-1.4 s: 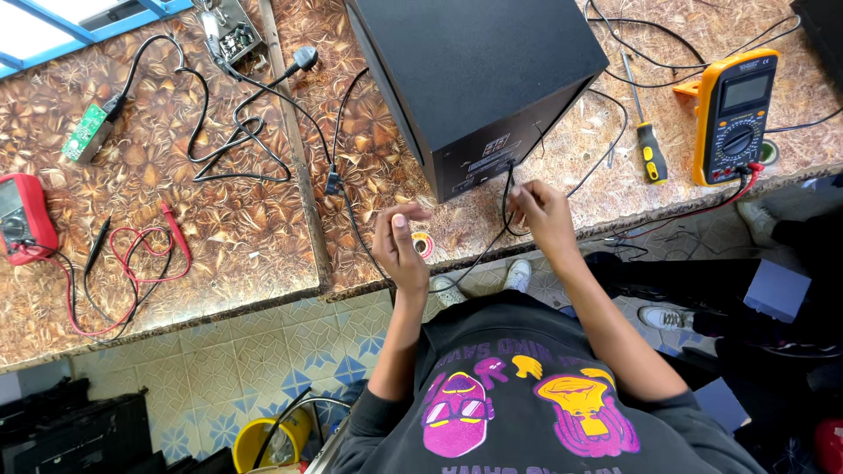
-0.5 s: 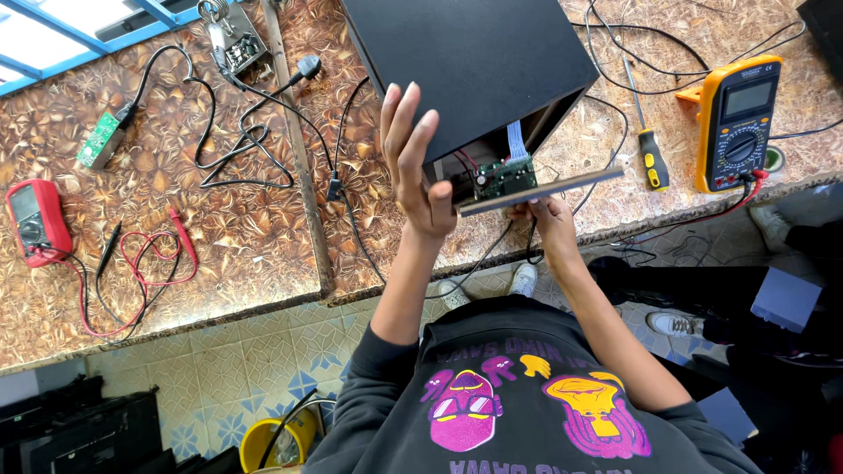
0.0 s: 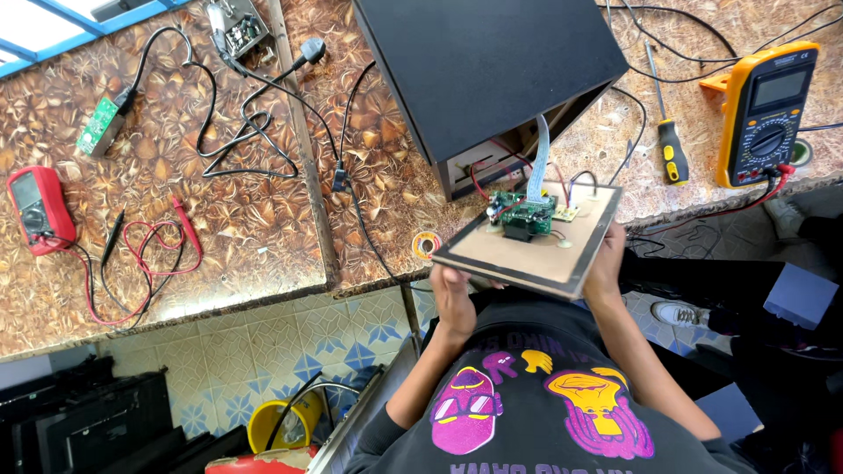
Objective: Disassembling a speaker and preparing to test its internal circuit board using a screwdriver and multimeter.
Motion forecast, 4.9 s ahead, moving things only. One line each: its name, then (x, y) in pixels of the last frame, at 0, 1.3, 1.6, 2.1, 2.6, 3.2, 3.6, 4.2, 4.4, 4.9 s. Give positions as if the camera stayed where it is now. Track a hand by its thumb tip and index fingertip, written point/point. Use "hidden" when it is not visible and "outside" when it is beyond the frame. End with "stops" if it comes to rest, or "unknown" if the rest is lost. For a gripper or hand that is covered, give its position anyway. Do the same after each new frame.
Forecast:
speaker back panel with circuit boards: (529, 234) (536, 212) (518, 205) (488, 194) stops
black and yellow screwdriver: (668, 132) (668, 132) (668, 132) (668, 132) (668, 132) (665, 134) (700, 137) (580, 203) (575, 200) (537, 202)
small orange solder spool: (425, 245) (425, 245) (425, 245) (388, 205) stops
left hand: (449, 283)/(485, 266) (461, 253)/(454, 236) (443, 244)/(434, 228) (410, 221)/(407, 213) (411, 231)/(403, 223) (499, 245)/(498, 245) (499, 251)/(499, 248) (509, 243)/(506, 241) stops
right hand: (576, 219)/(566, 226) (591, 243)/(593, 245) (570, 235)/(573, 243) (538, 233)/(544, 242) (546, 247)/(545, 246) (655, 157)/(676, 142) (711, 130)/(752, 120) (599, 196)/(628, 185) (597, 190)/(624, 181) (538, 219)/(573, 201)

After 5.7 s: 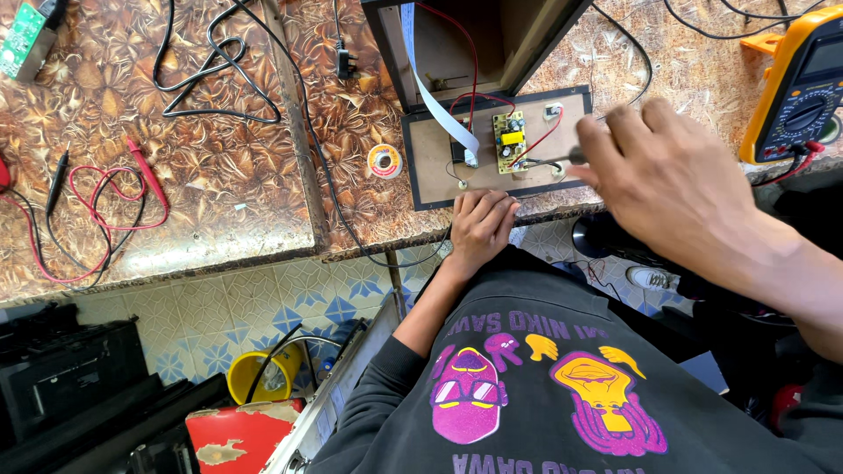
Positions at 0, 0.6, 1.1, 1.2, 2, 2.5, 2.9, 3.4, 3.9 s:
black and yellow screwdriver: (574, 157) (569, 168) (574, 167) (578, 156) (587, 160) (579, 165) (591, 161) (607, 159) (614, 162)
right hand: (566, 168)/(601, 135) (617, 183)/(546, 176) (636, 206)/(600, 194) (583, 191)/(561, 153) (577, 188)/(600, 137) (601, 186)/(568, 173) (619, 183)/(588, 169) (613, 157)/(617, 135) (637, 168)/(625, 160)

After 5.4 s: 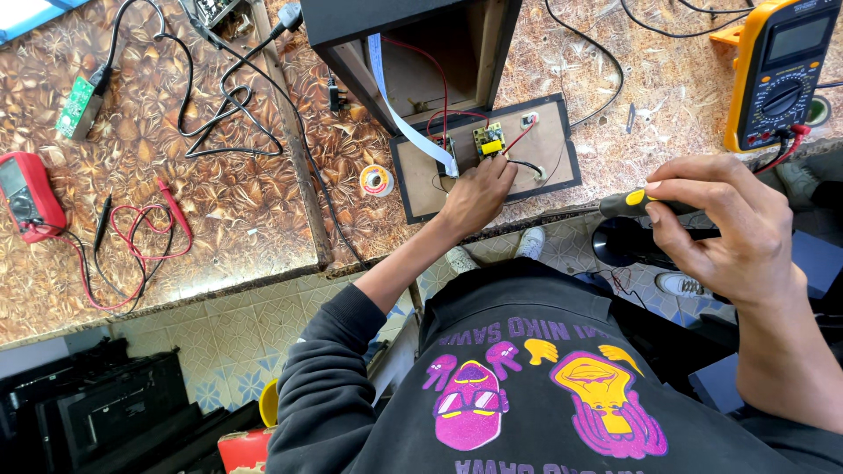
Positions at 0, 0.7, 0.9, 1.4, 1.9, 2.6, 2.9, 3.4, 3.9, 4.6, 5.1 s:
black and yellow screwdriver: (623, 205) (617, 213) (617, 217) (613, 221) (605, 230) (626, 217) (609, 139) (510, 101) (512, 98) (498, 103) (486, 96)
left hand: (495, 179)/(507, 174) (497, 177)/(505, 174) (500, 173)/(505, 175) (498, 179)/(505, 176) (501, 176)/(507, 174) (521, 197)/(515, 191) (512, 207)/(515, 209) (479, 213)/(488, 222) (473, 206)/(488, 210) (474, 205)/(490, 203) (474, 207)/(490, 203)
right hand: (652, 201)/(657, 189) (645, 215)/(648, 203) (644, 219)/(647, 208) (639, 225)/(640, 214) (631, 234)/(634, 220) (679, 213)/(689, 195) (682, 138)/(676, 103) (517, 80)/(520, 71) (520, 71)/(525, 61) (495, 87)/(500, 63) (541, 115)/(480, 116)

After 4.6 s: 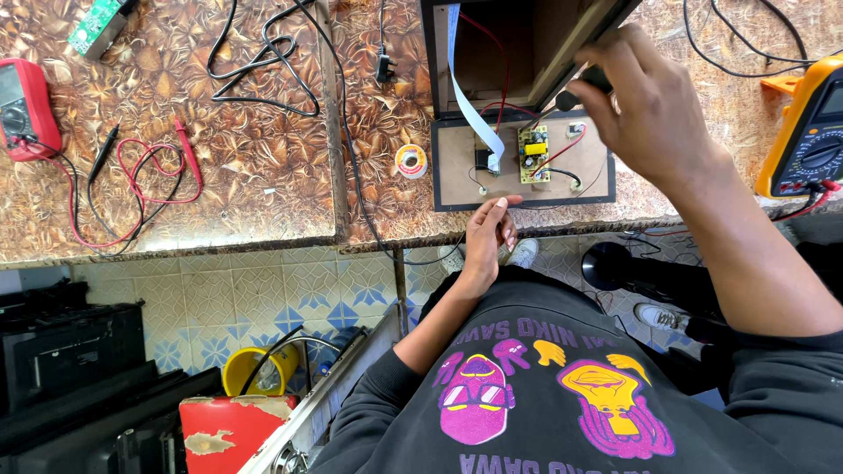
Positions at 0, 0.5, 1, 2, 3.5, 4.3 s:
black and yellow screwdriver: (570, 97) (556, 89) (549, 87) (522, 96) (545, 106) (532, 110)
right hand: (572, 81)/(583, 57) (609, 118)/(544, 109) (593, 102)/(548, 89) (549, 118)/(510, 99) (579, 86)/(545, 83) (546, 106)/(517, 90)

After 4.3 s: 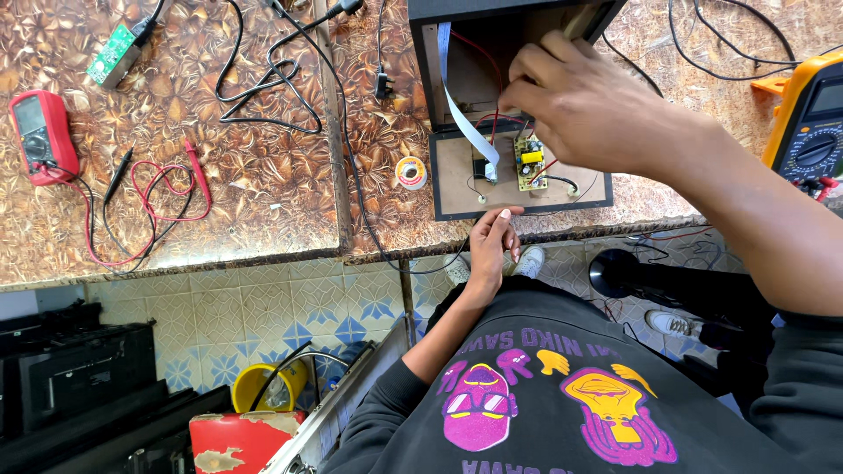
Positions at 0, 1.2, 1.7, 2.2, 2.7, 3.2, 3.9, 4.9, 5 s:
black and yellow screwdriver: (527, 121) (541, 113) (542, 113) (544, 113) (548, 111) (556, 102) (555, 98) (559, 107) (568, 104)
right hand: (541, 117)/(511, 103) (517, 112)/(540, 75) (546, 115)/(517, 101) (540, 106)/(538, 77) (537, 91)/(553, 90) (574, 107)/(542, 89) (559, 105)/(543, 72) (579, 103)/(545, 78) (550, 121)/(558, 71)

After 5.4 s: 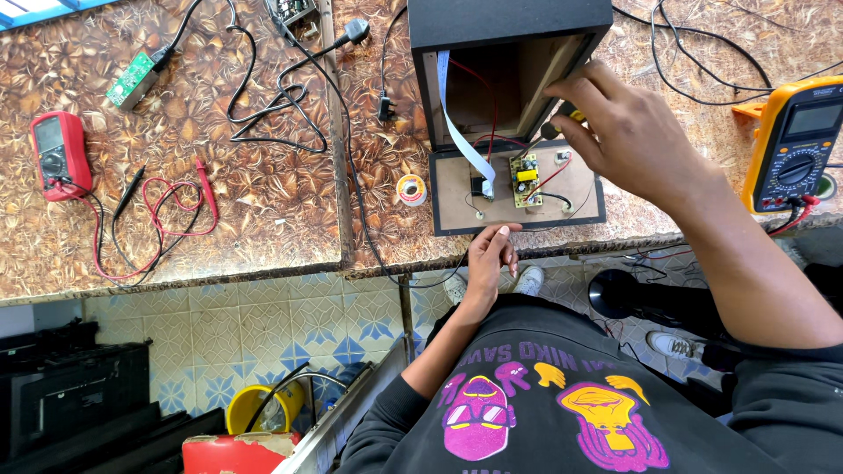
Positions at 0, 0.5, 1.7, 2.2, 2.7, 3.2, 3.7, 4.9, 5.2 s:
black and yellow screwdriver: (556, 125) (595, 121) (727, 158) (676, 163) (645, 160) (653, 157) (657, 153) stops
left hand: (507, 228)/(521, 229) (506, 228)/(520, 228) (364, 204)/(382, 202) (306, 175)/(307, 173) (304, 174)/(304, 160) (307, 166)/(306, 157) (305, 168)/(304, 156) (290, 168)/(285, 153) (431, 219)/(431, 212)
right hand: (555, 117)/(551, 91) (630, 113)/(621, 92) (785, 194)/(768, 179) (697, 194)/(713, 188) (644, 193)/(658, 175) (647, 193)/(667, 170) (646, 193)/(667, 169) (554, 186)/(551, 184) (544, 205)/(549, 197)

